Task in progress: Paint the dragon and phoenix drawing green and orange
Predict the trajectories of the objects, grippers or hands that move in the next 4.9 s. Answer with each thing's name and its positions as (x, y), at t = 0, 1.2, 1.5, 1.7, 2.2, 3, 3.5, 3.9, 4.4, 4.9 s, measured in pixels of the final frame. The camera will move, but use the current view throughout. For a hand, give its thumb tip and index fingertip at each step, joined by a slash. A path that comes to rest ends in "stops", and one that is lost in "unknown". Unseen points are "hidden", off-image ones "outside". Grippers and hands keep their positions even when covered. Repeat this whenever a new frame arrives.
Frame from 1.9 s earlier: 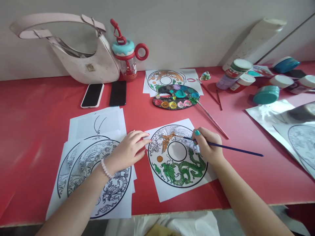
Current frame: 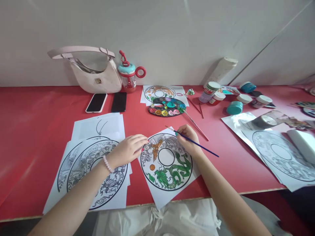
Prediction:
blue-handled paintbrush: (192, 141) (184, 145) (178, 150) stops
right hand: (178, 135)/(179, 133) (172, 144)/(173, 142) (172, 149)/(170, 148) (172, 151)/(170, 150) (172, 150)/(171, 149) (172, 149)/(172, 150) (171, 148)/(170, 149) stops

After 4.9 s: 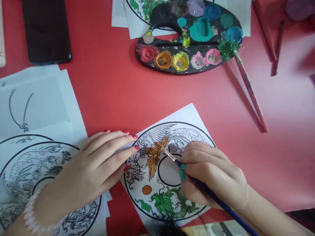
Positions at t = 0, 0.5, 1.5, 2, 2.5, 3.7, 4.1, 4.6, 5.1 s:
blue-handled paintbrush: (213, 195) (216, 194) (219, 193) (213, 192) (218, 191) (211, 190) (211, 190) (207, 188) (213, 185)
right hand: (191, 166)/(188, 185) (192, 164)/(191, 183) (195, 164)/(198, 184) (190, 161)/(189, 179) (194, 162)/(196, 181) (190, 164)/(190, 182) (191, 163)/(188, 179) (188, 161)/(185, 181) (192, 158)/(192, 176)

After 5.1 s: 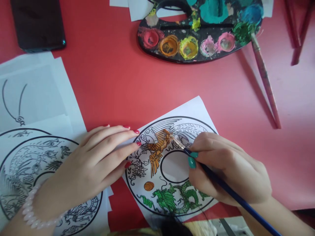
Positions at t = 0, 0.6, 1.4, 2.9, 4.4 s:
blue-handled paintbrush: (223, 185) (222, 185) (213, 187) (227, 181) (216, 188)
right hand: (198, 155)/(200, 175) (197, 155)/(200, 174) (191, 158)/(189, 177) (200, 156)/(204, 173) (188, 157)/(192, 174)

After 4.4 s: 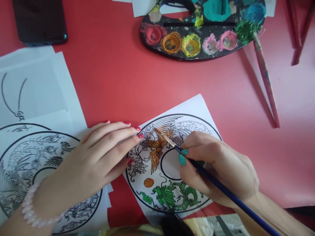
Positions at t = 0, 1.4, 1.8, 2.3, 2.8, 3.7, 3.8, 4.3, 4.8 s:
blue-handled paintbrush: (217, 183) (227, 177) (224, 178) (228, 177) (233, 177) (212, 182) (212, 181) (210, 180) (211, 179)
right hand: (188, 154)/(193, 170) (195, 150)/(202, 164) (194, 150)/(200, 166) (197, 152)/(202, 165) (198, 152)/(207, 164) (187, 156)/(189, 171) (186, 155)/(187, 172) (185, 153)/(189, 171) (187, 154)/(192, 171)

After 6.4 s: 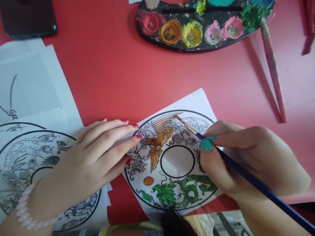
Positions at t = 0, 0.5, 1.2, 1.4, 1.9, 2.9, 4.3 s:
blue-handled paintbrush: (244, 173) (243, 174) (227, 178) (230, 178) (215, 181) (211, 178) (217, 179)
right hand: (200, 145)/(211, 162) (200, 146)/(213, 166) (194, 149)/(202, 165) (195, 148)/(201, 162) (186, 151)/(190, 170) (182, 147)/(185, 163) (187, 148)/(194, 165)

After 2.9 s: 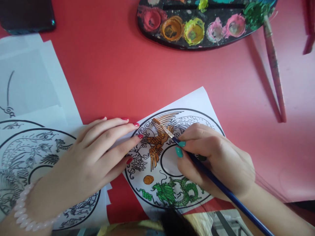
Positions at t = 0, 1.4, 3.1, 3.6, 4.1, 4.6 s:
blue-handled paintbrush: (213, 177) (219, 178) (254, 173) (271, 219) (256, 219) (244, 208)
right hand: (183, 145)/(186, 162) (188, 146)/(195, 164) (206, 142)/(218, 148) (194, 152)/(205, 168) (187, 153)/(191, 168) (188, 159)/(195, 175)

